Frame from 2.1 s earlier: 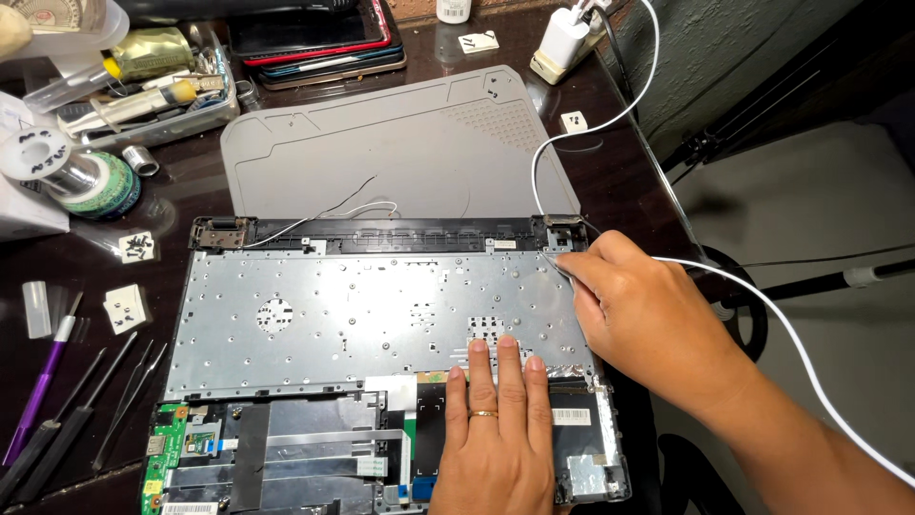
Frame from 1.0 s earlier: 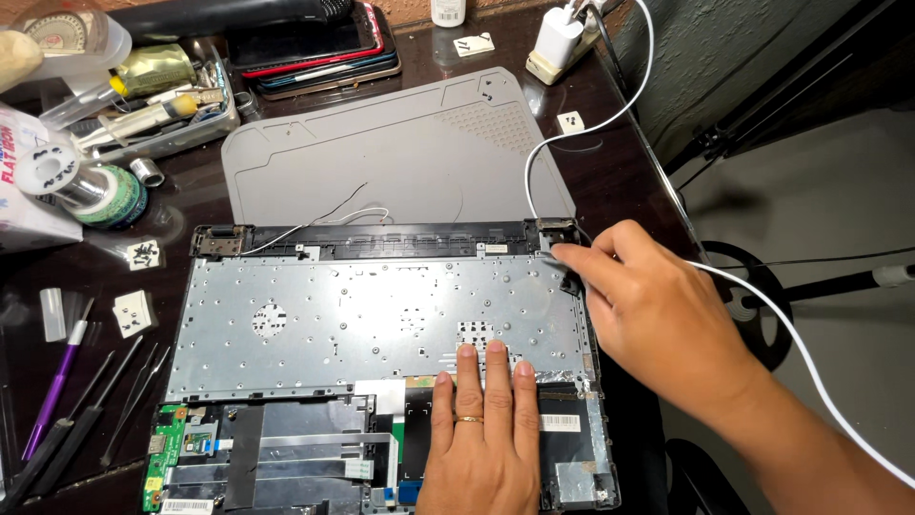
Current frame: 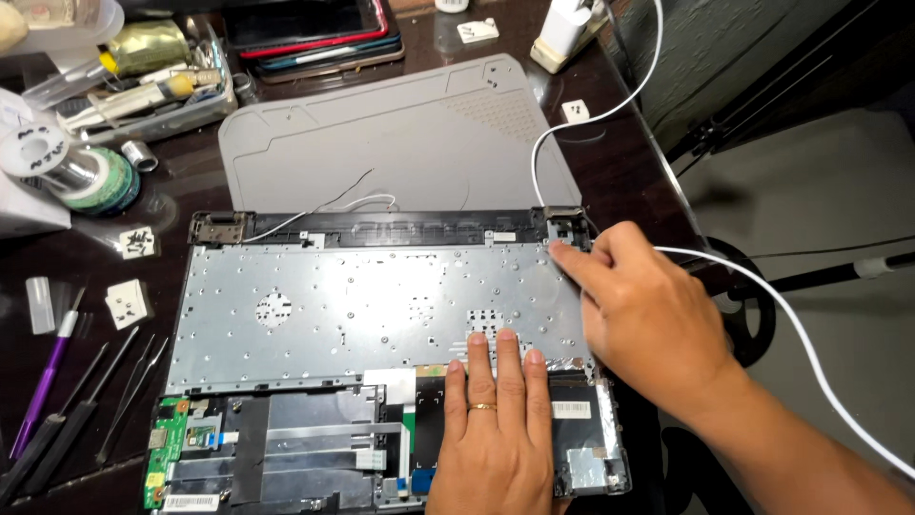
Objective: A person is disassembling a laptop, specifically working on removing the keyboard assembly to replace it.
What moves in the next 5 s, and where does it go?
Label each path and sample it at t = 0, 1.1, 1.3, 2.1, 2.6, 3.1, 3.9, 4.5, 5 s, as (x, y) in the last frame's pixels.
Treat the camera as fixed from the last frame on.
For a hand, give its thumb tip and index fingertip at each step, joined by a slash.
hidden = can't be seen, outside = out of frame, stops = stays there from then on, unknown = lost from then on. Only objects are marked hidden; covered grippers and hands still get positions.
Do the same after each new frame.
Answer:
slim metal hand tool: hidden (611, 245) (621, 266) (637, 272) (645, 243) (623, 256) (651, 311) (658, 388) (650, 388)
black power jack with wire: hidden (580, 266) (580, 266) (581, 267) (621, 248) (602, 265) stops
left hand: (573, 439)/(537, 351) (532, 407)/(538, 346) (533, 406)/(537, 346) (536, 405)/(537, 346) (534, 408)/(537, 345) (537, 406)/(541, 345) (631, 505)/(541, 352) (600, 506)/(542, 359) (567, 497)/(550, 366)
right hand: (594, 282)/(557, 245) (626, 258)/(603, 227) (617, 272)/(588, 241) (622, 269)/(593, 247) (643, 246)/(605, 231) (617, 260)/(598, 235) (645, 319)/(636, 280) (657, 400)/(650, 359) (656, 402)/(644, 363)

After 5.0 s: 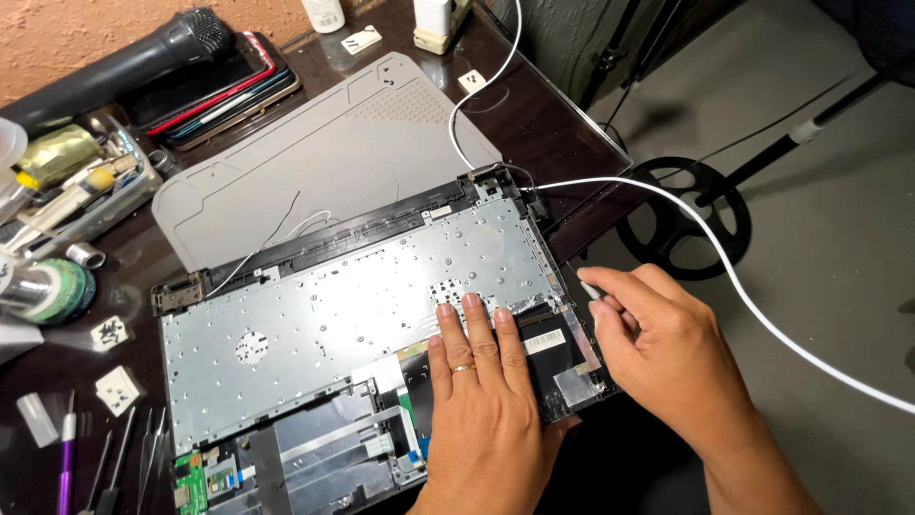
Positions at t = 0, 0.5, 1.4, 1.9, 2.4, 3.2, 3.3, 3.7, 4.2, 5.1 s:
slim metal hand tool: (595, 295) (564, 293) hidden hidden hidden hidden (538, 286) (537, 279) stops
left hand: (574, 422)/(503, 309) (568, 437)/(517, 323) (524, 401)/(531, 336) (526, 401)/(534, 336) (526, 401)/(530, 333) stops
right hand: (604, 304)/(582, 275) (572, 303)/(552, 271) (559, 311)/(542, 274) (562, 305)/(541, 271) (559, 304)/(537, 268) (554, 302)/(540, 267) (552, 300)/(537, 270) (550, 294)/(535, 271) (552, 285)/(535, 266) (551, 284)/(532, 261)

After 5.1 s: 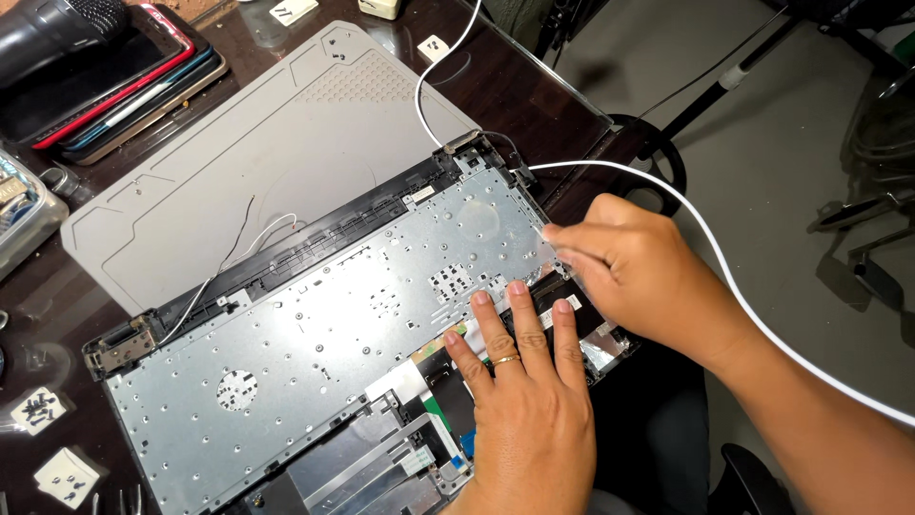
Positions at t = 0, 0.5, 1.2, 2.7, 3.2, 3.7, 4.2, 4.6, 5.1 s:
slim metal hand tool: (553, 245) (553, 226) (549, 231) hidden hidden hidden hidden hidden (558, 229)
right hand: (570, 251)/(547, 230) (575, 232)/(550, 217) (564, 228)/(539, 220) (562, 254)/(532, 215) (573, 242)/(536, 222) (568, 259)/(536, 218) (568, 252)/(535, 222) (567, 256)/(533, 221) (585, 228)/(550, 203)

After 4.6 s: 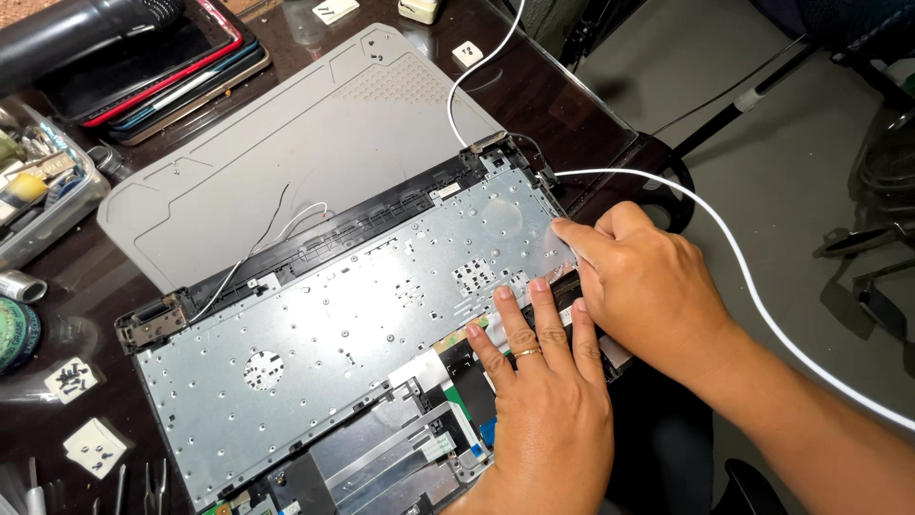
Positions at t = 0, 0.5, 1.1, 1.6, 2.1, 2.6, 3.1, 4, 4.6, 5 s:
slim metal hand tool: hidden (585, 234) (582, 237) (590, 225) (593, 255) stops
right hand: (591, 260)/(560, 225) (611, 234)/(578, 208) (590, 253)/(579, 228) (607, 225)/(586, 210) (613, 267)/(598, 247) (608, 274)/(588, 258) (598, 297)/(584, 256) (615, 259)/(591, 250) (612, 259)/(591, 248) (605, 265)/(588, 249)

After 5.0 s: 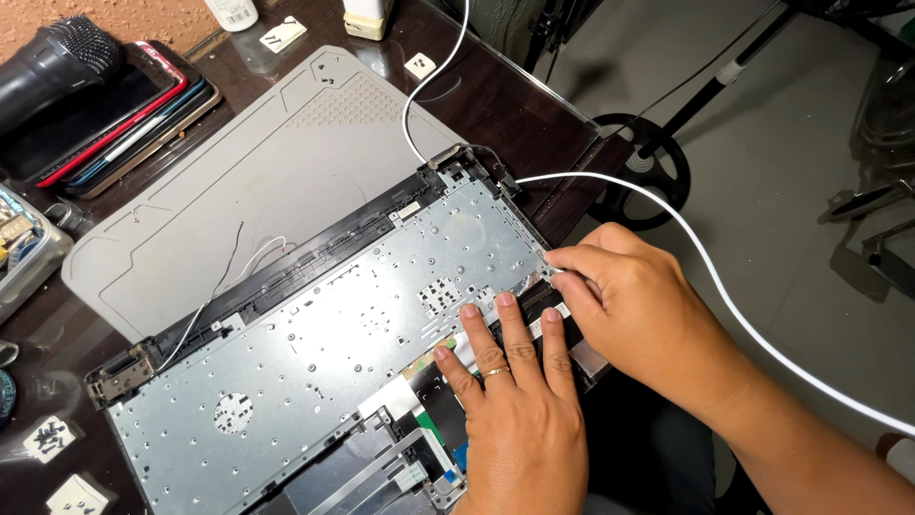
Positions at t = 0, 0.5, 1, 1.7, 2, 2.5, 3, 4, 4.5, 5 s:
slim metal hand tool: (555, 269) (552, 266) (546, 264) (543, 263) (545, 263) (564, 242) (549, 267) (545, 257) stops
right hand: (566, 272)/(549, 257) (566, 269)/(547, 258) (561, 262)/(542, 256) (556, 260)/(538, 258) (554, 258)/(536, 257) (574, 254)/(554, 234) (564, 273)/(545, 250) (560, 263)/(543, 252) (556, 256)/(536, 249) (553, 257)/(535, 251)

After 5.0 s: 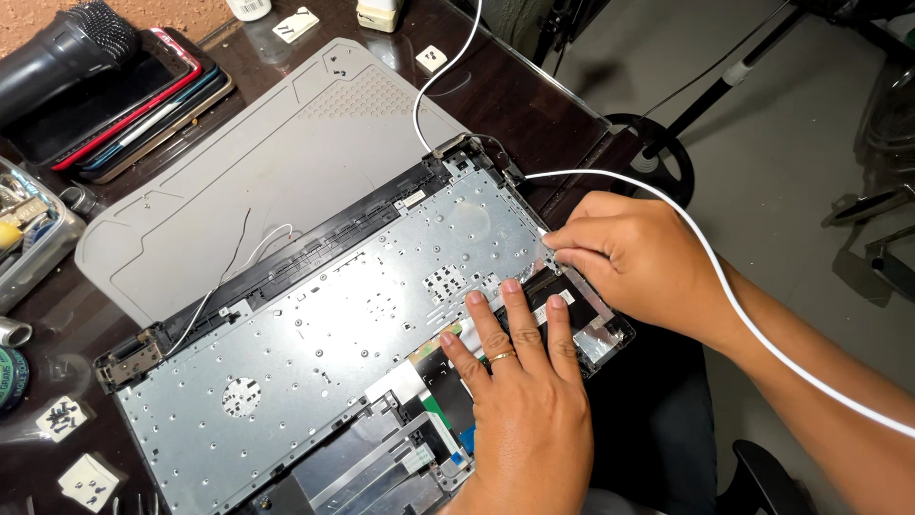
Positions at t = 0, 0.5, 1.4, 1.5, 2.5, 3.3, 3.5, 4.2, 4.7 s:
slim metal hand tool: (550, 248) (560, 244) (555, 244) (552, 248) (554, 245) (541, 228) (533, 232) (530, 235) hidden
right hand: (561, 247)/(544, 241) (568, 242)/(549, 238) (560, 242)/(551, 243) (560, 244)/(549, 245) (562, 247)/(545, 237) (553, 237)/(534, 221) (545, 235)/(528, 225) (543, 238)/(529, 233) (553, 248)/(543, 247)

